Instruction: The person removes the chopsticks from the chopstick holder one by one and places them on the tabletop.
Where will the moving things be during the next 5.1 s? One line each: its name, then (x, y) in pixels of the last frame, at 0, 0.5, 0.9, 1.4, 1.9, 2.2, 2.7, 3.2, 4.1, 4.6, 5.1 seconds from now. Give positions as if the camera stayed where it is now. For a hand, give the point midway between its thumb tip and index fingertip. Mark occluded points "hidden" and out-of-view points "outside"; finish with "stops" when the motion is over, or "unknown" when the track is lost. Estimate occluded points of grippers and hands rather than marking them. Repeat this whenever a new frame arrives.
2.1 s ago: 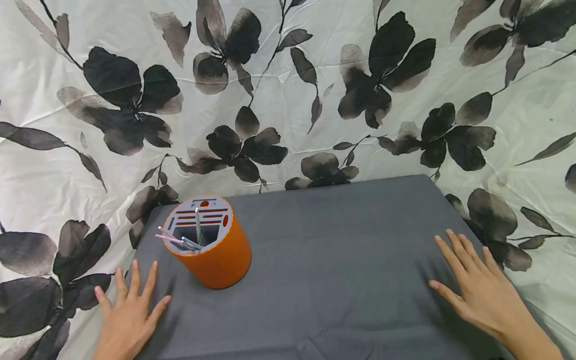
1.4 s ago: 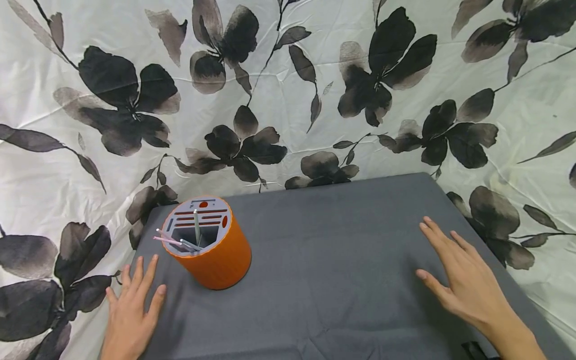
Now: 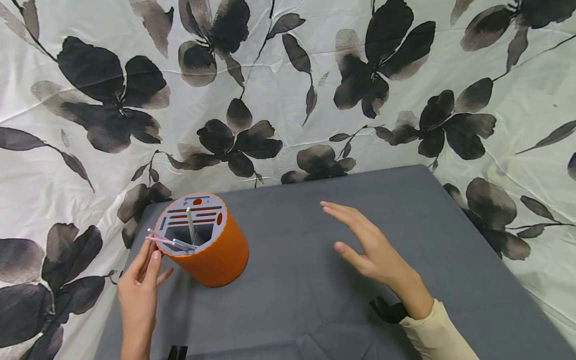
pale green chopstick: (191, 227) (191, 227) (191, 227) (191, 227) (191, 227) (191, 227) (190, 226) (194, 215) (229, 169) (265, 192) (276, 230)
right hand: (335, 227) (299, 225) (271, 228) (231, 223) (205, 220) (198, 228) (194, 228) (195, 211) (236, 151) (266, 167) (275, 202)

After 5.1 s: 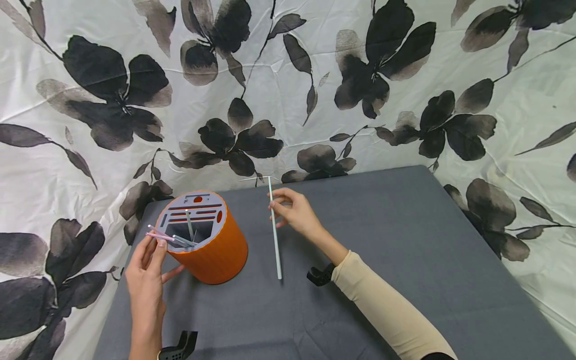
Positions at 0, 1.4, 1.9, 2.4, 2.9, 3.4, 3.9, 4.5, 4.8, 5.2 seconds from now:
pale green chopstick: (275, 228) (276, 252) stops
pale green chopstick: (190, 225) (190, 225) (190, 225) (190, 225) (190, 225) (190, 225) (189, 225) (187, 225) (188, 219) (193, 206)
right hand: (274, 200) (276, 225) (277, 226) (259, 216) (234, 205) (202, 217) (196, 227) (193, 226) (191, 217) (197, 198)

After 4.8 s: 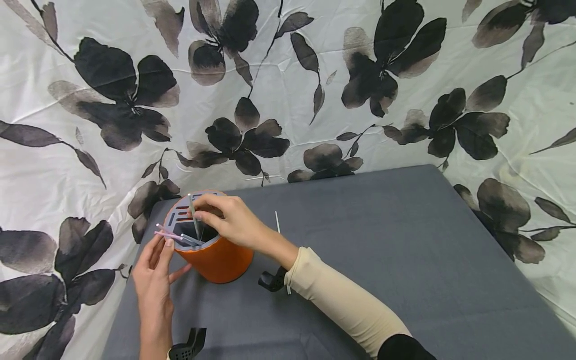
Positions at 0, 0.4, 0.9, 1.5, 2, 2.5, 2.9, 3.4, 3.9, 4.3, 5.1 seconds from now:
pale green chopstick: (195, 218) (200, 205) (214, 183) (260, 191) (279, 223) (288, 238) (294, 244) (297, 248) stops
right hand: (198, 216) (203, 197) (225, 166) (270, 165) (282, 194) (290, 210) (297, 218) stops

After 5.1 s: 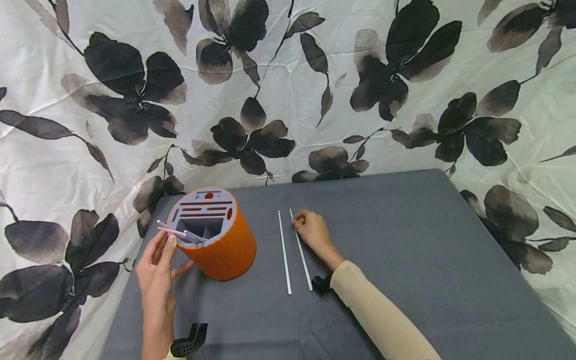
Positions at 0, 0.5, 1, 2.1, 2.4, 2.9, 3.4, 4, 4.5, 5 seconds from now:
light blue chopstick: (194, 237) (194, 237) (194, 237) (194, 237) (194, 240) (200, 226) (208, 208) (221, 192) (239, 184) (279, 206)
right hand: (300, 221) (280, 213) (242, 229) (205, 246) (206, 245) (207, 234) (214, 217) (225, 188) (241, 171) (282, 184)

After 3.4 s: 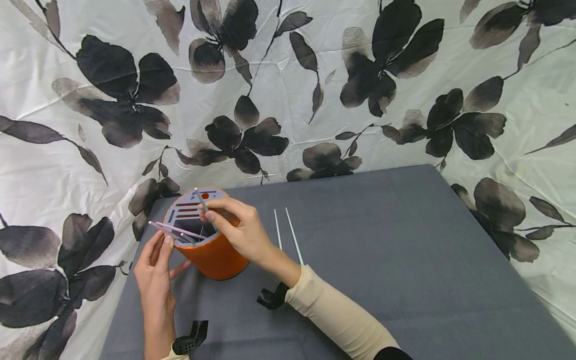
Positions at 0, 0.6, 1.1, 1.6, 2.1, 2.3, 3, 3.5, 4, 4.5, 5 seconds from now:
light blue chopstick: (203, 206) (216, 189) (233, 181) (274, 203) (302, 219) (309, 225) (312, 241) stops
right hand: (209, 214) (220, 184) (235, 167) (276, 181) (301, 194) (309, 201) (315, 218) stops

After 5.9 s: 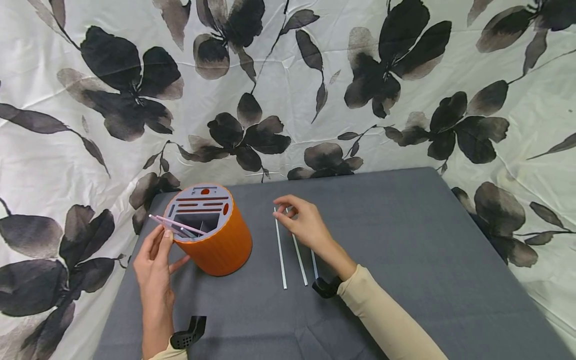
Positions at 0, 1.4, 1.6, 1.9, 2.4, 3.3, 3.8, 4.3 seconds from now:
pink chopstick: (180, 225) (180, 225) (180, 225) (180, 225) (174, 224) (200, 206) (221, 169) (246, 182)
right hand: (279, 210) (203, 233) (201, 232) (198, 229) (195, 231) (196, 194) (224, 158) (251, 166)

